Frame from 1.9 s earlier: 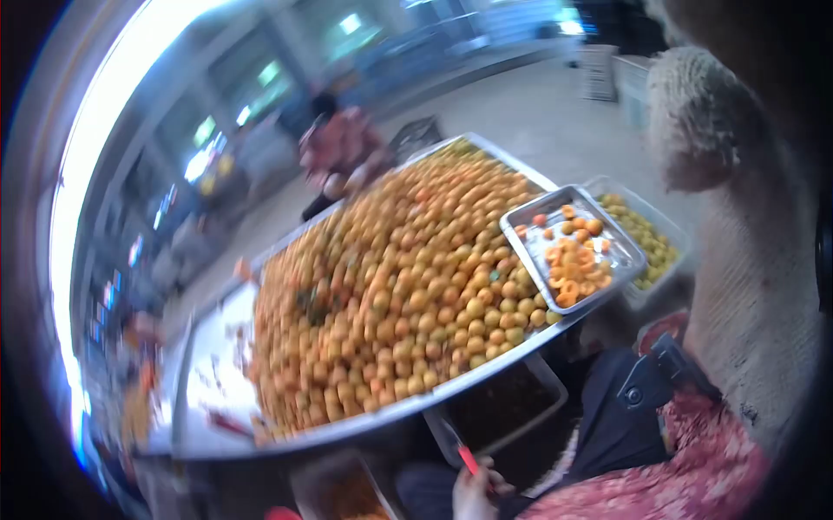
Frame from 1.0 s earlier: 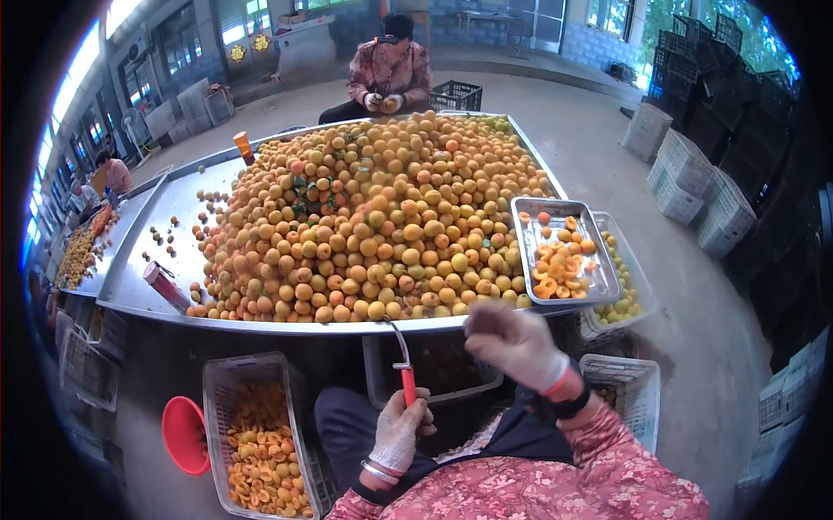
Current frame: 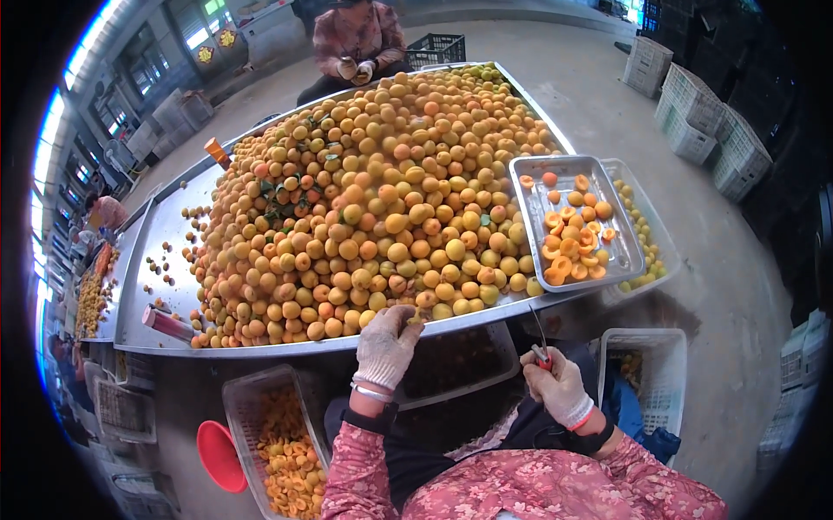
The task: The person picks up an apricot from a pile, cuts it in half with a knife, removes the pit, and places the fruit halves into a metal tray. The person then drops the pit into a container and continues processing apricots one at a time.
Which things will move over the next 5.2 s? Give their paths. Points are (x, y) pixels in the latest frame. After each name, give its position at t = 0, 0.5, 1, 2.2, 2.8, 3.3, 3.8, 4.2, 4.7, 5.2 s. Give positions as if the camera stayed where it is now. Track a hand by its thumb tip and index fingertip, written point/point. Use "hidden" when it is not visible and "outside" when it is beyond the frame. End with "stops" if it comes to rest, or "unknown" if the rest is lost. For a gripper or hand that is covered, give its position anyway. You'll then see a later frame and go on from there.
red-handled curved knife: (544, 355) (683, 196) (537, 184) (438, 273) (413, 363) (434, 441) (438, 458) (460, 437) (474, 420) (475, 421)
orange apricot: hidden hidden hidden hidden hidden (396, 457) (415, 460) (442, 436) (443, 414) (441, 410)
left hand: (421, 326)/(413, 315) (322, 193)/(330, 184) (323, 305)/(315, 299) (337, 297)/(319, 288) (369, 367)/(382, 349) (389, 465)/(396, 433) (410, 474)/(419, 432) (447, 441)/(441, 415) (433, 418)/(446, 393) (431, 417)/(438, 386)
right hand: (529, 367)/(528, 360) (687, 205)/(661, 222) (560, 186)/(511, 209) (438, 279)/(430, 278) (422, 374)/(420, 377) (431, 452)/(426, 443) (439, 476)/(444, 461) (455, 453)/(460, 439) (480, 417)/(478, 445) (472, 438)/(483, 434)

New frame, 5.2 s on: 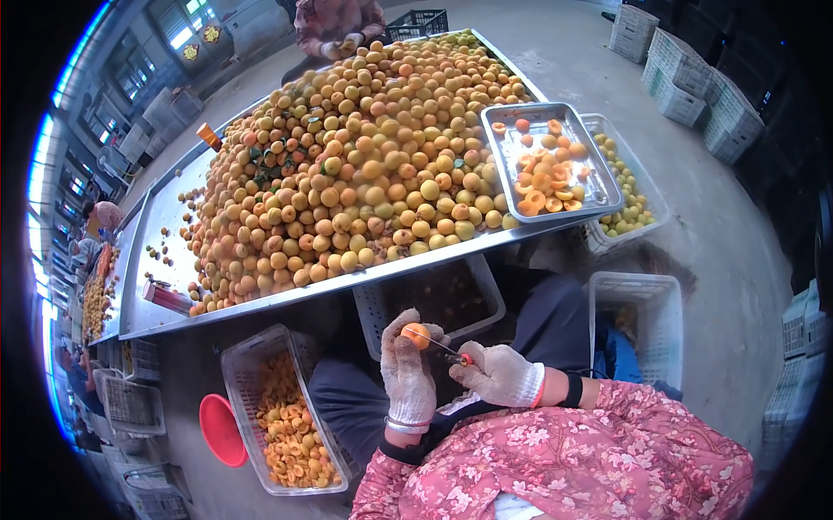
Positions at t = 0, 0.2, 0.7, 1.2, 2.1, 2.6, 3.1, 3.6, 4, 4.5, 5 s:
red-handled curved knife: (456, 355) (455, 357) (456, 349) (453, 343) (447, 340) (476, 320) (471, 299) (457, 309) (463, 305) (487, 270) (492, 268)
orange apricot: (415, 337) (420, 337) (428, 331) (422, 322) (421, 317) (423, 324) (436, 341) (430, 335) (441, 321) (456, 336) (460, 340)
left hand: (403, 340)/(414, 315) (404, 337)/(419, 314) (409, 326)/(427, 302) (392, 316)/(430, 297) (391, 313)/(424, 292) (400, 311)/(422, 295) (419, 328)/(441, 306) (411, 323)/(432, 294) (433, 324)/(436, 304) (449, 334)/(457, 321) (458, 338)/(463, 330)
right hand: (452, 372)/(466, 370) (450, 373)/(462, 366) (448, 367)/(451, 347) (443, 359)/(452, 345) (443, 356)/(449, 338) (457, 346)/(470, 333) (458, 316)/(461, 302) (446, 327)/(451, 317) (443, 337)/(451, 314) (451, 288)/(456, 273) (455, 282)/(462, 275)

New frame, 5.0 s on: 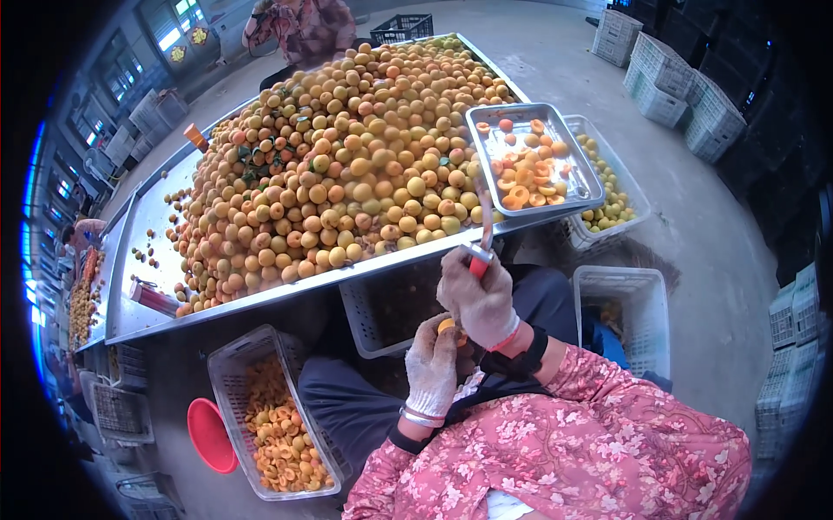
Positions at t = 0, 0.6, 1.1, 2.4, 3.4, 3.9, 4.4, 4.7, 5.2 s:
red-handled curved knife: (480, 255) (479, 257) (448, 289) (470, 283) (431, 344) (438, 341) (441, 335) (441, 344) (439, 347)
orange apricot: (450, 330) (430, 320) (437, 312) hidden hidden hidden hidden hidden hidden
yellow apricot: hidden hidden hidden (347, 270) (415, 345) (423, 349) (415, 341) stops
left hand: (448, 328)/(452, 321) (420, 315)/(434, 309) (421, 312)/(441, 310) (338, 267)/(342, 257) (391, 329)/(422, 332) (402, 329)/(429, 335) (378, 321)/(421, 329) (364, 322)/(413, 324) (364, 319)/(419, 327)
right hand: (445, 269)/(451, 262) (460, 278)/(460, 278) (435, 313)/(449, 304) (466, 289)/(462, 299) (429, 362)/(442, 355) (431, 360)/(434, 360) (445, 328)/(447, 367) (441, 360)/(444, 363) (437, 365)/(443, 362)

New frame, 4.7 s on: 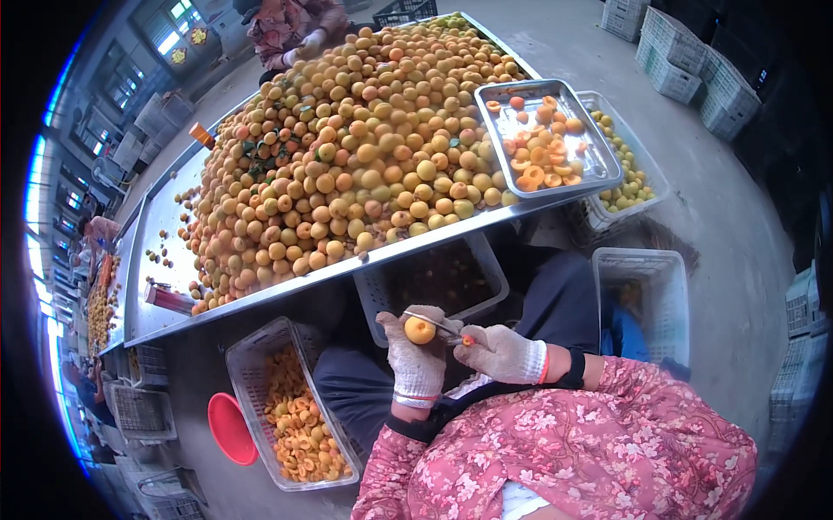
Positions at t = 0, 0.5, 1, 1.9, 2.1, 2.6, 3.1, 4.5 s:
red-handled curved knife: (454, 335) (453, 338) (451, 328) (463, 314) (464, 313) (464, 312) (454, 318) (469, 312)
yellow apricot: (419, 329) (422, 329) (425, 314) (441, 299) (445, 303) (442, 295) (432, 301) (448, 307)
left hand: (375, 314)/(426, 315) (375, 312)/(432, 317) (426, 313)/(432, 291) (433, 291)/(437, 272) (430, 293)/(447, 279) (424, 288)/(453, 285) (404, 296)/(444, 287) (448, 319)/(444, 289)
right hand: (454, 352)/(458, 354) (450, 357)/(457, 353) (448, 346)/(461, 342) (459, 330)/(465, 327) (457, 330)/(464, 327) (460, 327)/(460, 323) (447, 334)/(454, 329) (458, 320)/(456, 279)

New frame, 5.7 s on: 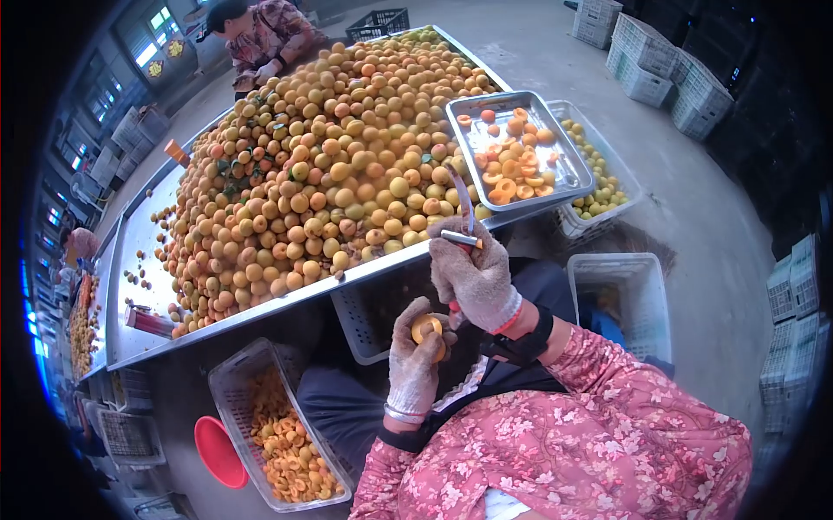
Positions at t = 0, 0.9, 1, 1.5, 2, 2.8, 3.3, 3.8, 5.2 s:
red-handled curved knife: (463, 240) (458, 248) (468, 243) (480, 236) (430, 297) (544, 193) (514, 289) (489, 271) (429, 346)
yellow apricot: (428, 333) (432, 339) (432, 339) (434, 342) (418, 309) (505, 191) (505, 191) (505, 191) hidden
small orange apricot: hidden hidden hidden hidden hidden hidden (371, 236) (392, 275) (417, 359)
left hand: (435, 329)/(424, 304) (454, 342)/(442, 318) (454, 343)/(443, 316) (409, 320)/(434, 318) (377, 307)/(407, 291) (398, 255)/(387, 240) (381, 239)/(368, 228) (392, 275)/(388, 260) (422, 365)/(416, 343)
right hand: (434, 247)/(432, 234) (430, 254)/(431, 246) (443, 241)/(445, 247) (458, 231)/(460, 240) (414, 316)/(423, 300) (534, 173)/(530, 182) (505, 292)/(489, 295) (488, 284)/(479, 293) (424, 353)/(435, 371)

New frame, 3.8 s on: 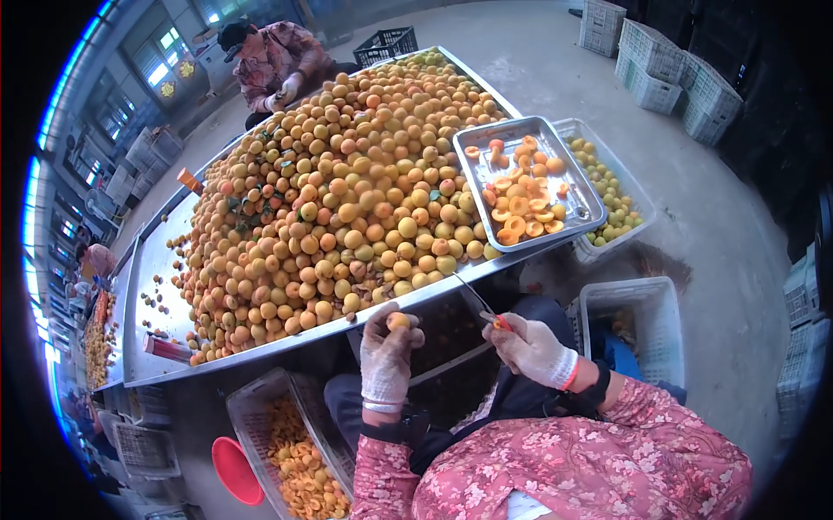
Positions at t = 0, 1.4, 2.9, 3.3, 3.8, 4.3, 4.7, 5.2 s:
red-handled curved knife: (493, 318) (434, 390) (438, 385) (443, 380) (444, 381) (441, 382) (447, 383) (448, 383)
small orange apricot: (398, 322) (424, 401) (417, 378) (423, 373) (421, 373) (431, 379) stops
left hand: (398, 324)/(394, 307) (429, 406)/(422, 387) (410, 382)/(426, 359) (406, 373)/(430, 352) (416, 375)/(425, 353) (436, 380)/(432, 358) stops
right hand: (491, 332)/(484, 339) (430, 397)/(441, 412) (437, 402)/(446, 396) (439, 395)/(447, 385) (442, 399)/(449, 382) (442, 399)/(438, 354) (445, 402)/(440, 358) (445, 397)/(440, 362)

